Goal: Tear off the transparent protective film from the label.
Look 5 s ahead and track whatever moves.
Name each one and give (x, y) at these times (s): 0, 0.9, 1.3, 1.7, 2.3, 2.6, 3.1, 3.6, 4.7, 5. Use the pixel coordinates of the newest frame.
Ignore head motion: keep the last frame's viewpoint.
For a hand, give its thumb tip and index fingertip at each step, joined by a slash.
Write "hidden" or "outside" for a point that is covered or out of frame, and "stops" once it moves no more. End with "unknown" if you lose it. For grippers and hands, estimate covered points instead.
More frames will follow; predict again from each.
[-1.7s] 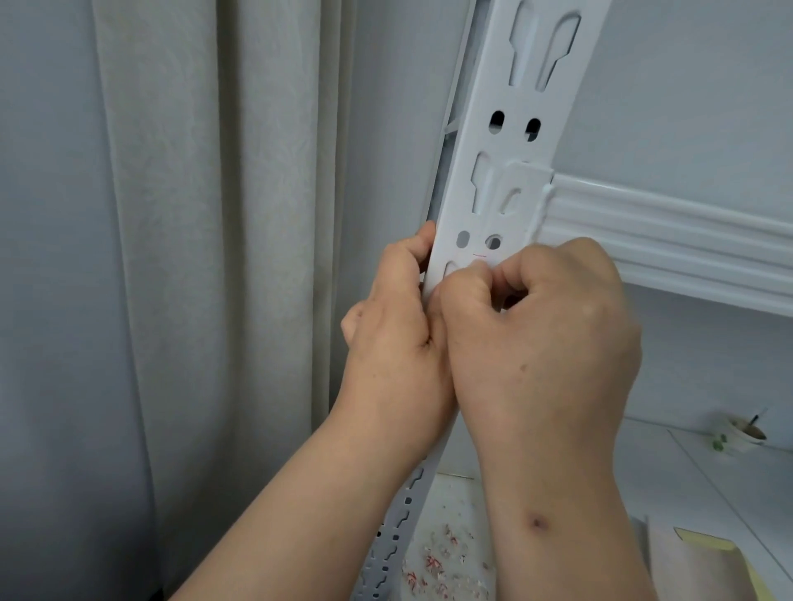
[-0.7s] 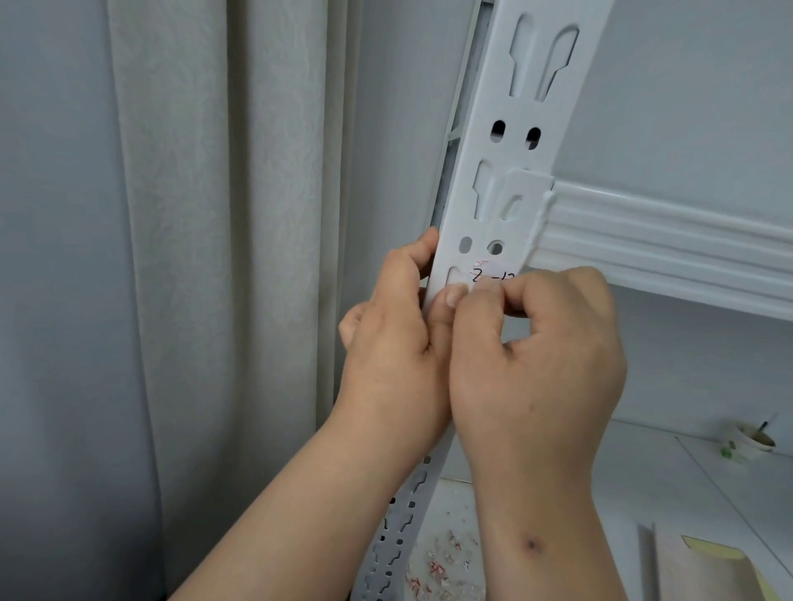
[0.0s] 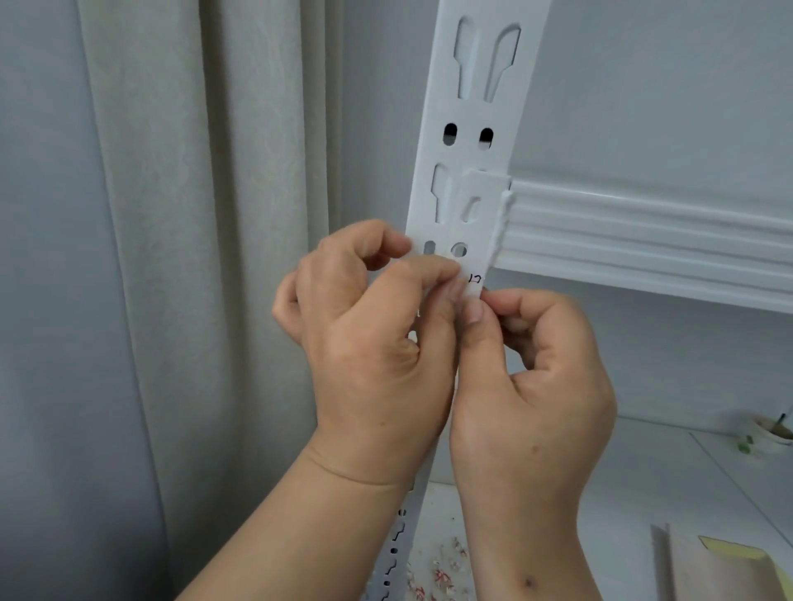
transparent film piece: hidden (455, 269) (455, 267) (451, 267) (451, 267) (453, 271) (458, 271) (449, 280) (443, 290) (441, 293)
left hand: (445, 275)/(447, 272) (442, 265)/(439, 281) (439, 258)/(439, 276) (434, 267)/(435, 266) (433, 263)/(440, 273) (435, 270)/(437, 273) (439, 260)/(444, 273) (435, 272)/(432, 272) (439, 269)/(434, 287) (421, 285)/(426, 297)
right hand: (477, 295)/(480, 296) (478, 303)/(475, 275) (488, 327)/(475, 282) (489, 351)/(473, 288) (487, 363)/(468, 291) (489, 370)/(466, 294) (483, 374)/(462, 294) (485, 360)/(483, 274) (470, 351)/(472, 277) (482, 362)/(470, 280)

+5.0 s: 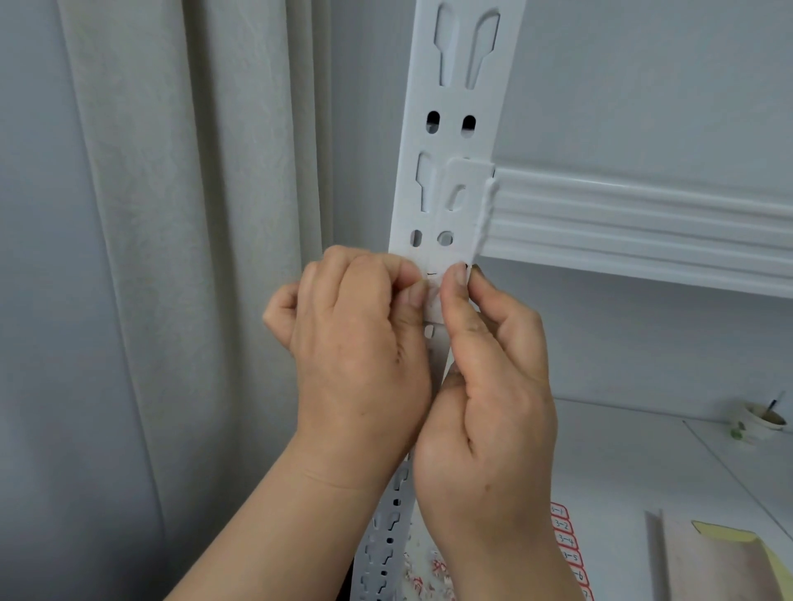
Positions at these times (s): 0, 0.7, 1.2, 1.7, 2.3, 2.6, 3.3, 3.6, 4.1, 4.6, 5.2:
transparent film piece: (429, 281) (438, 310) (455, 379) (484, 451) (455, 517) (452, 513) hidden hidden hidden hidden hidden
left hand: (408, 274)/(414, 286) (445, 318)/(438, 323) (446, 383)/(460, 406) (476, 454)/(502, 461) (435, 539)/(454, 562) (440, 532)/(446, 565) (441, 534)/(451, 563) (434, 543)/(454, 567) (436, 538)/(457, 558) (445, 525)/(461, 546) (435, 351)/(429, 381)
right hand: (469, 349)/(457, 268) (469, 355)/(469, 305) (462, 382)/(457, 389) (476, 451)/(476, 458) (457, 503)/(458, 525) (452, 508)/(460, 540) (464, 503)/(473, 535) (480, 511)/(468, 510) (474, 501)/(476, 515) (484, 488)/(487, 501) (490, 350)/(482, 368)

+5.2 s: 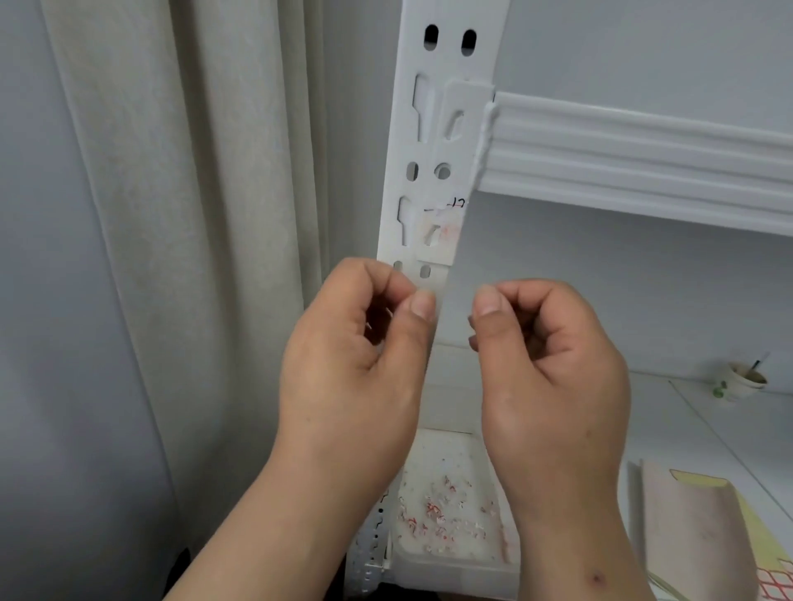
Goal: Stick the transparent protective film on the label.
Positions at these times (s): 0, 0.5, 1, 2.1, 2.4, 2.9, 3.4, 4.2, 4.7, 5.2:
left hand: (430, 286)/(424, 313) (409, 201)/(375, 113) (402, 207)/(417, 108) (401, 210)/(397, 116) (404, 209)/(398, 114) (403, 209)/(397, 114) stops
right hand: (484, 283)/(476, 302) (446, 197)/(467, 189) (428, 196)/(463, 204) (438, 213)/(442, 236) (442, 203)/(442, 236) (448, 212)/(441, 237) (443, 203)/(442, 231) (453, 226)/(459, 245) (459, 196)/(447, 217) (470, 208)/(456, 249)

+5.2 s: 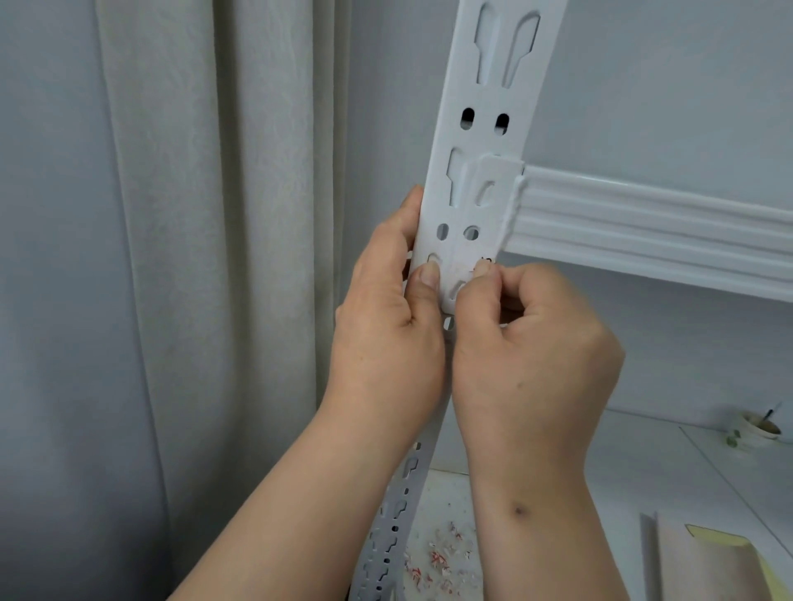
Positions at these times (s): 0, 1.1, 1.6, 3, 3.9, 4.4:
right hand: (499, 268)/(483, 305) (497, 271)/(487, 309) (495, 260)/(484, 303) (504, 275)/(485, 312) (495, 287)/(489, 298) (489, 272)/(478, 284)

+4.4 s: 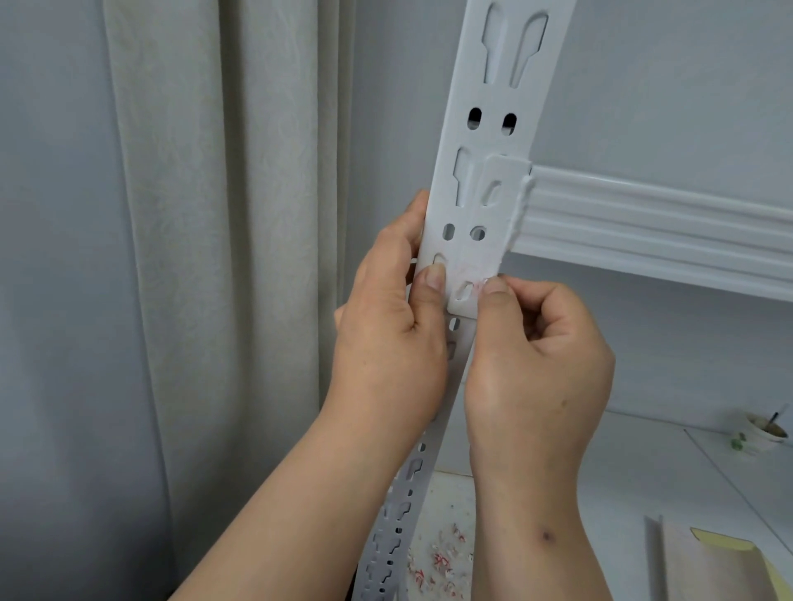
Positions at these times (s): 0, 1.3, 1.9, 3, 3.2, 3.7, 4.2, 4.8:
left hand: (434, 268)/(441, 187) (500, 444)/(501, 428) (514, 473)/(516, 486) (477, 470)/(493, 516) (471, 467)/(500, 515) (479, 489)/(504, 518) (481, 446)/(493, 472) (467, 275)/(442, 217)
right hand: (494, 273)/(482, 285) (488, 432)/(479, 443) (500, 492)/(497, 476) (484, 484)/(488, 491) (488, 475)/(484, 492) (499, 513)/(486, 507) (495, 464)/(482, 459) (486, 274)/(458, 264)

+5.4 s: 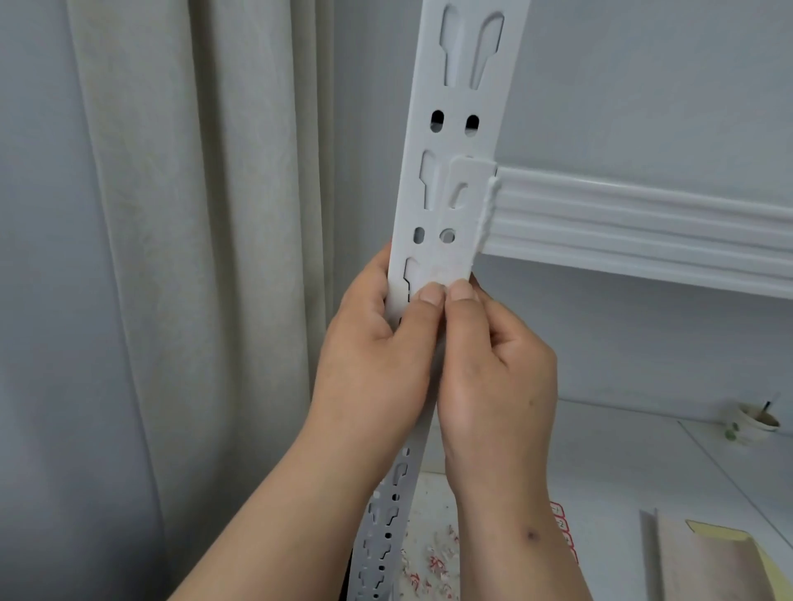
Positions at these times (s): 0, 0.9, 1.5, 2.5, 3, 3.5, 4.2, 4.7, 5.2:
left hand: (437, 286)/(453, 252) (446, 269)/(454, 266) (433, 284)/(454, 266) (439, 267)/(452, 266) (435, 293)/(444, 263) (431, 300)/(436, 258) (445, 276)/(452, 275) (435, 303)/(448, 273) (431, 300)/(443, 268)
right hand: (456, 281)/(417, 302) (455, 271)/(451, 347) (453, 281)/(435, 345) (450, 272)/(449, 350) (449, 282)/(455, 363) (445, 267)/(452, 356) (454, 278)/(459, 367) (453, 295)/(455, 366) (449, 290)/(448, 358)

